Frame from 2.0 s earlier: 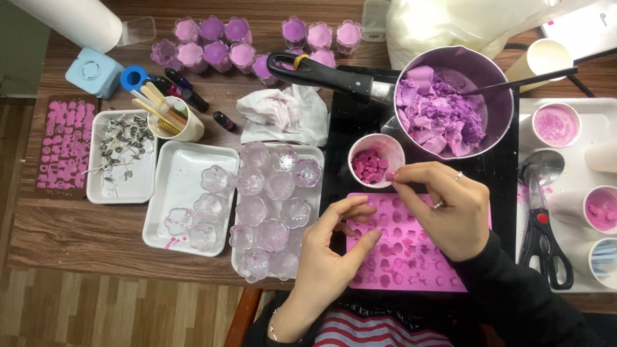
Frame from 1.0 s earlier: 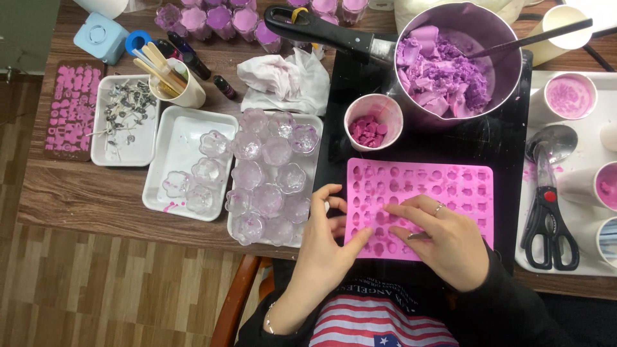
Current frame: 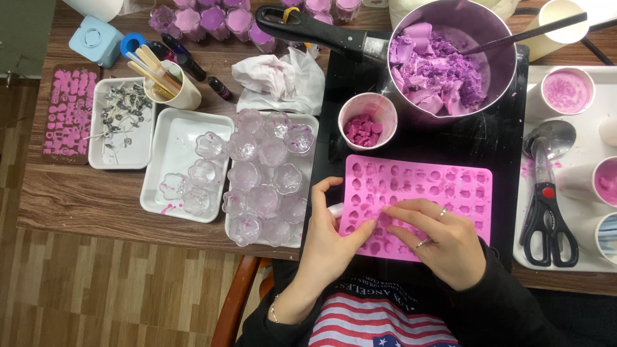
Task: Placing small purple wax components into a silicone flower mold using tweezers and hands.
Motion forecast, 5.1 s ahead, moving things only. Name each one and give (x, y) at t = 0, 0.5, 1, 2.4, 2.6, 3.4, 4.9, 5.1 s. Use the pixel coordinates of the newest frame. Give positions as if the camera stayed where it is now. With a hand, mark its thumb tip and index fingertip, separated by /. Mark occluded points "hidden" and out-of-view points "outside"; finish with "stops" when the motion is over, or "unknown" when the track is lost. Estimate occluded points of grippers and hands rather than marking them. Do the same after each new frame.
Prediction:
metal tweezers: (422, 243) (420, 241) (445, 223) (445, 206) (449, 205) (438, 206) (435, 204) (433, 205)
small purple wax piece: hidden (380, 214) (393, 208) (379, 213) (377, 212) (382, 216) stops
left hand: (371, 223)/(340, 181) (369, 221)/(337, 182) (367, 220)/(347, 188) (378, 225)/(378, 213) stops
right hand: (391, 233)/(387, 209) (388, 227)/(383, 210) (401, 218)/(400, 207) (459, 200)/(430, 200) (434, 210)/(424, 199) (426, 208)/(421, 204) (424, 205)/(418, 202) (421, 206)/(415, 202)

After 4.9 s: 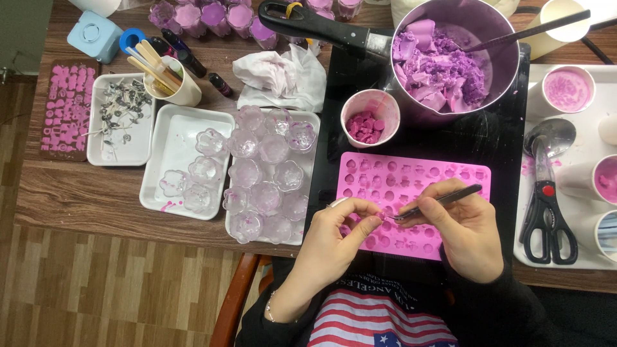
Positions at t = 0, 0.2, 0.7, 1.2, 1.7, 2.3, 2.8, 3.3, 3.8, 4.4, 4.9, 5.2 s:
metal tweezers: (438, 202) (436, 203) (433, 203) (436, 198) (429, 201) (434, 202) (448, 207) (434, 196) (427, 198) (424, 205) (430, 205) (452, 221)
small purple wax piece: (384, 215) (384, 216) (384, 220) (382, 213) (380, 207) (373, 197) (373, 188) (367, 134) hidden hidden hidden hidden
left hand: (380, 221)/(379, 212) (379, 221)/(379, 214) (380, 222)/(382, 216) (376, 219)/(379, 213) (377, 209)/(384, 207) (369, 202)/(370, 197) (371, 194)/(371, 186) (367, 143)/(363, 129) (351, 187)/(331, 166) (365, 228)/(335, 189) (376, 237)/(340, 188) (372, 233)/(336, 188)
right hand: (426, 203)/(420, 201) (423, 204)/(418, 200) (424, 202)/(417, 196) (427, 197)/(419, 192) (404, 206)/(404, 193) (410, 206)/(410, 192) (429, 207)/(429, 196) (417, 200)/(416, 189) (409, 200)/(407, 186) (410, 207)/(405, 194) (421, 202)/(415, 193) (446, 215)/(433, 202)

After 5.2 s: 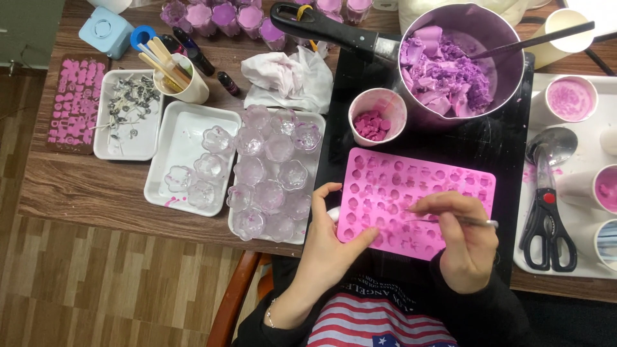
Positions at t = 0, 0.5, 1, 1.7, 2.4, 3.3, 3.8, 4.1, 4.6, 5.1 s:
metal tweezers: (453, 220) (404, 242) (402, 244) (402, 244) (423, 240) (429, 241) (432, 234) (443, 207) (422, 147) (396, 236)
small purple wax piece: hidden hidden hidden hidden (397, 217) (397, 222) (396, 219) (406, 192) hidden hidden
left hand: (374, 230)/(339, 185) (369, 229)/(337, 185) (368, 228)/(339, 186) (369, 225)/(339, 189) (363, 217)/(339, 188) (391, 228)/(396, 219) (390, 229)/(392, 220) (378, 218)/(378, 206) (357, 210)/(341, 182) (356, 221)/(342, 192)
right hand: (447, 214)/(435, 201) (392, 235)/(382, 214) (388, 238)/(379, 218) (394, 235)/(378, 216) (392, 222)/(402, 208) (395, 234)/(399, 213) (396, 231)/(401, 210) (401, 203)/(409, 182) (400, 137)/(401, 115) (384, 232)/(378, 212)

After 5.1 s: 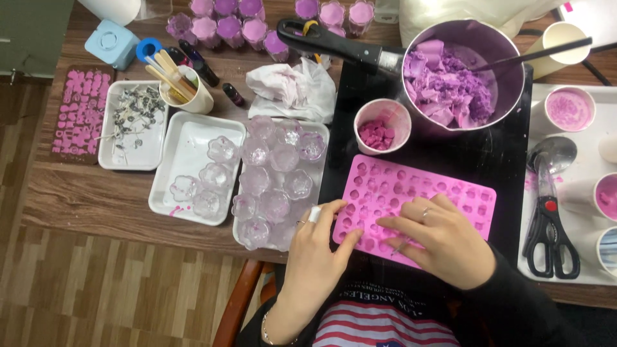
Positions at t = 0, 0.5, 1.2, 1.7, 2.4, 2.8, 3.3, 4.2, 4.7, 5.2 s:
metal tweezers: (399, 248) (397, 256) (401, 254) (411, 260) (413, 262) (409, 263) (417, 257) (438, 235) (440, 236) (455, 245)
small purple wax piece: hidden hidden hidden hidden hidden hidden (383, 237) (396, 223) (396, 227) (404, 234)
left hand: (359, 232)/(344, 203) (360, 240)/(342, 209) (373, 249)/(338, 201) (375, 246)/(336, 196) (372, 243)/(335, 199) (371, 242)/(334, 200) (371, 243)/(339, 208) (396, 243)/(392, 218) (399, 238)/(397, 219) (409, 248)/(400, 229)
right hand: (387, 244)/(380, 223) (387, 257)/(378, 230) (398, 255)/(380, 228) (393, 256)/(384, 230) (390, 250)/(384, 231) (389, 249)/(385, 232) (391, 244)/(386, 230) (406, 227)/(403, 220) (406, 228)/(401, 224) (414, 238)/(404, 235)

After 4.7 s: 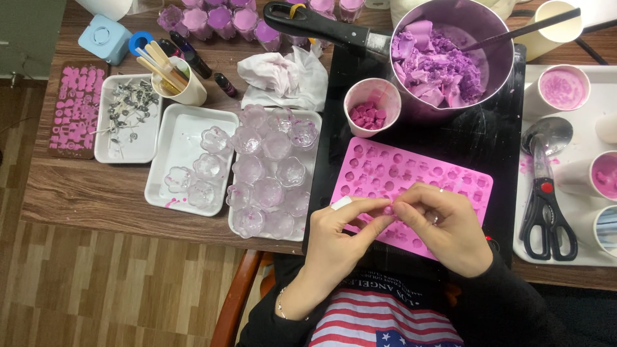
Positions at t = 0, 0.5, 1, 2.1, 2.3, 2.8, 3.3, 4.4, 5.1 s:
pink silicone mold: (411, 200) (411, 200) (411, 200) (411, 200) (411, 200) (411, 200) (416, 207) (421, 205) (423, 208)
metal tweezers: (433, 218) (448, 226) (482, 231) hidden hidden hidden (478, 203) (432, 182) (451, 175)
small purple wax piece: (389, 210) (396, 216) (432, 218) hidden hidden hidden hidden hidden hidden
left hand: (390, 220)/(388, 201) (400, 229)/(390, 210) (438, 227)/(435, 205) (596, 258)/(603, 202) (595, 255)/(603, 203) (564, 243)/(577, 202) (410, 199)/(404, 169) (394, 197)/(392, 175) (384, 189)/(373, 154)
right hand: (399, 211)/(394, 208) (407, 221)/(397, 218) (440, 220)/(429, 220) outside outside (566, 196)/(560, 183) (446, 194)/(450, 170) (430, 181)/(410, 161) (431, 171)/(429, 160)

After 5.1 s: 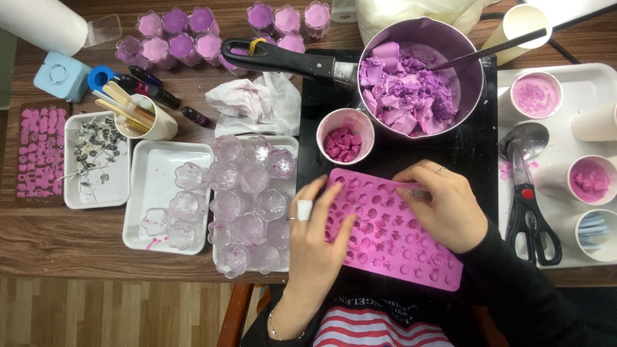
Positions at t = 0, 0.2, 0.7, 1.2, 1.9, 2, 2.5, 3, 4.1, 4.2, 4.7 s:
pink silicone mold: (395, 229) (395, 231) (392, 236) (389, 237) (388, 239) (388, 239) (387, 240) (386, 240) (386, 236) stops
metal tweezers: (419, 195) (421, 195) (416, 198) (410, 194) (407, 193) (407, 194) (410, 189) (411, 186) (408, 183) (407, 184) (415, 201)
left hand: (352, 217)/(336, 185) (358, 215)/(318, 170) (364, 218)/(332, 170) (366, 210)/(335, 177) (367, 210)/(360, 192) (367, 210)/(362, 192) (366, 210)/(364, 199) (363, 214)/(368, 203) (364, 207)/(366, 199) (365, 207)/(365, 201) (368, 215)/(366, 206)
right hand: (399, 192)/(397, 181) (398, 194)/(397, 183) (389, 200)/(382, 197) (385, 203)/(379, 205) (382, 202)/(376, 209) (383, 202)/(376, 208) (384, 201)/(374, 206) (385, 198)/(377, 205) (389, 193)/(377, 189) (389, 194)/(376, 190) (385, 203)/(378, 178)

